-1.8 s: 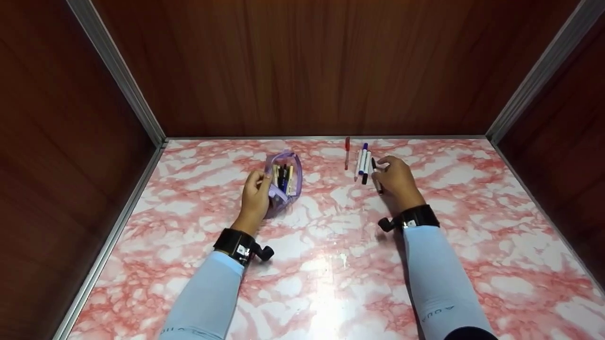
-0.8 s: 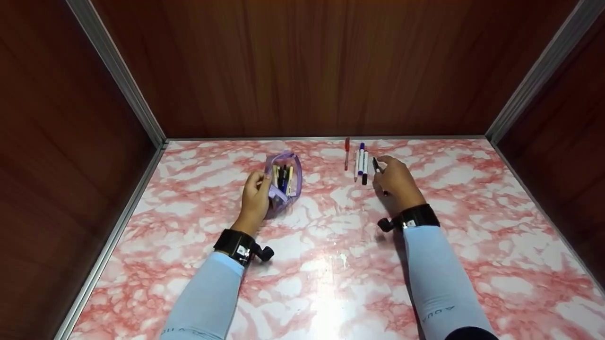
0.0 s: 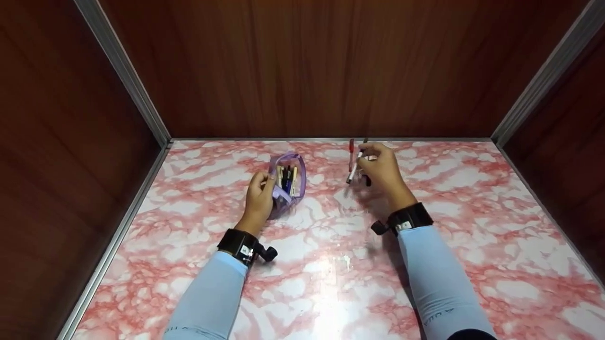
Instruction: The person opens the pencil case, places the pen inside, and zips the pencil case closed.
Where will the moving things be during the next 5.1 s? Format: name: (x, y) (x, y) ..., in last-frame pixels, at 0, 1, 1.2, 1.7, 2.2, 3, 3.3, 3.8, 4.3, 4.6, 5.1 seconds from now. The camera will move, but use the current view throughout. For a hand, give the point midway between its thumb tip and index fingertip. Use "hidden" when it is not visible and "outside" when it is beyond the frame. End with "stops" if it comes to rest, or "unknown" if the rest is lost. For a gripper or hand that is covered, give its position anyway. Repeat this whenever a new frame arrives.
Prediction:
slim white pen with black cap: (357, 162) (287, 181) stops
white marker with black cap: (368, 177) (368, 177) (368, 177) (368, 177) (369, 169) (371, 172) (376, 174) (382, 176) (380, 178) (383, 177) (364, 165)
right hand: (363, 151) (294, 176) (295, 177) (339, 160) (377, 160) (374, 166) (377, 168) (382, 166) (380, 169) (384, 164) (375, 147)

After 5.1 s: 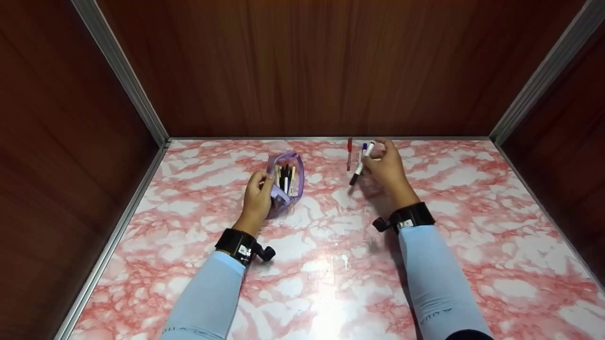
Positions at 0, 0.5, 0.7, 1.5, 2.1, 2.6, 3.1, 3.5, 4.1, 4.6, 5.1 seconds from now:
white marker with black cap: (362, 164) (323, 174) (316, 174) (299, 179) (295, 177) (294, 180) (287, 176) stops
white marker with purple cap: (364, 154) (364, 154) (364, 154) (364, 154) (364, 154) (364, 154) (364, 154) (364, 157) (367, 159) (372, 162) (381, 172)
right hand: (373, 146) (336, 159) (329, 161) (312, 169) (303, 177) (307, 180) (353, 160) (364, 163) (370, 166) (374, 171) (385, 172)

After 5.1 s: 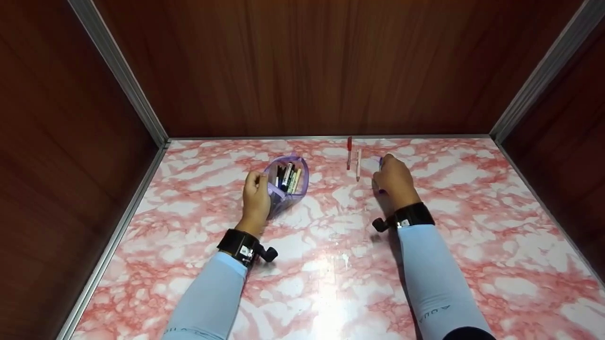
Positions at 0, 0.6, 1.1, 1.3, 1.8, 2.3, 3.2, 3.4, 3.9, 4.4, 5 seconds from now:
white marker with purple cap: (381, 171) (368, 169) (333, 165) (325, 166) (298, 175) (291, 180) stops
pale pink pen: (358, 165) (358, 165) (358, 165) (358, 165) (358, 165) (358, 165) (358, 165) (359, 163) (362, 163) (369, 164) (371, 167)
right hand: (385, 170) (374, 157) (345, 155) (333, 159) (305, 173) (293, 178) (361, 161) (365, 159) (362, 164) (368, 168) (373, 170)

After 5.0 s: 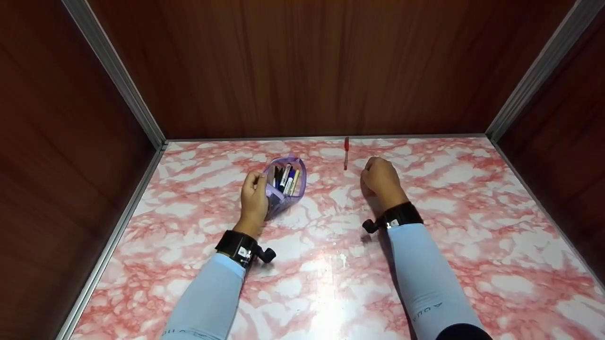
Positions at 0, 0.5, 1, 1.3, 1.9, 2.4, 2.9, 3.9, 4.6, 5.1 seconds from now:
pale pink pen: (368, 167) (366, 166) (351, 156) (324, 163) (291, 172) (284, 176) stops
red pen: (346, 153) (346, 153) (346, 153) (346, 153) (346, 153) (346, 153) (346, 153) (343, 156) (355, 166) (358, 167)
right hand: (371, 170) (370, 156) (352, 152) (328, 160) (295, 173) (292, 176) (334, 162) (354, 167) (363, 171) (363, 165)

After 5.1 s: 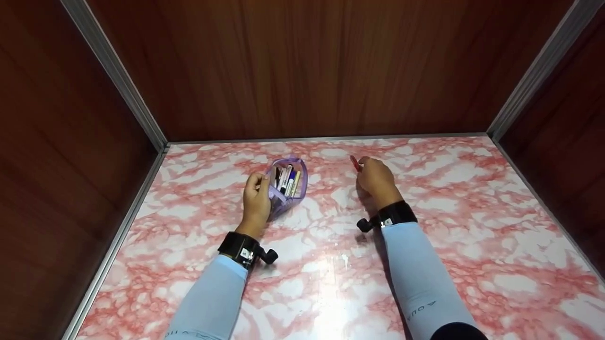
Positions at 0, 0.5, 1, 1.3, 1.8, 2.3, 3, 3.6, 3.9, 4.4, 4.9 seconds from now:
purple mesh pencil case: (285, 184) (285, 185) (286, 184) (287, 184) (286, 184) (286, 184) (287, 184) (304, 177) (304, 177) (302, 173) (300, 170)
red pen: (359, 168) (352, 169) (322, 169) (306, 176) (296, 181) (297, 183) (298, 182) hidden hidden hidden hidden
left hand: (273, 177) (273, 177) (273, 177) (274, 177) (275, 176) (275, 177) (277, 176) (301, 185) (304, 189) (300, 188) (295, 184)
right hand: (364, 165) (355, 166) (329, 162) (313, 170) (293, 185) (304, 190) (306, 194) (317, 172) (319, 171) (315, 173) (303, 176)

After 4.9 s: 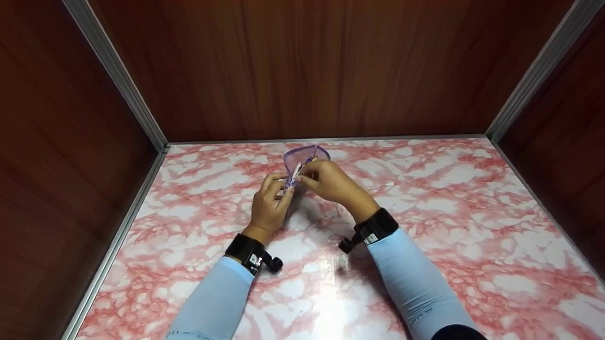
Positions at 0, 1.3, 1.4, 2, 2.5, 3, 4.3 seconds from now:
purple mesh pencil case: (301, 170) (300, 171) (300, 171) (302, 179) (304, 176) (307, 176) (311, 179)
right hand: (304, 177) (306, 171) (306, 169) (312, 159) (323, 145) (338, 135) (323, 168)

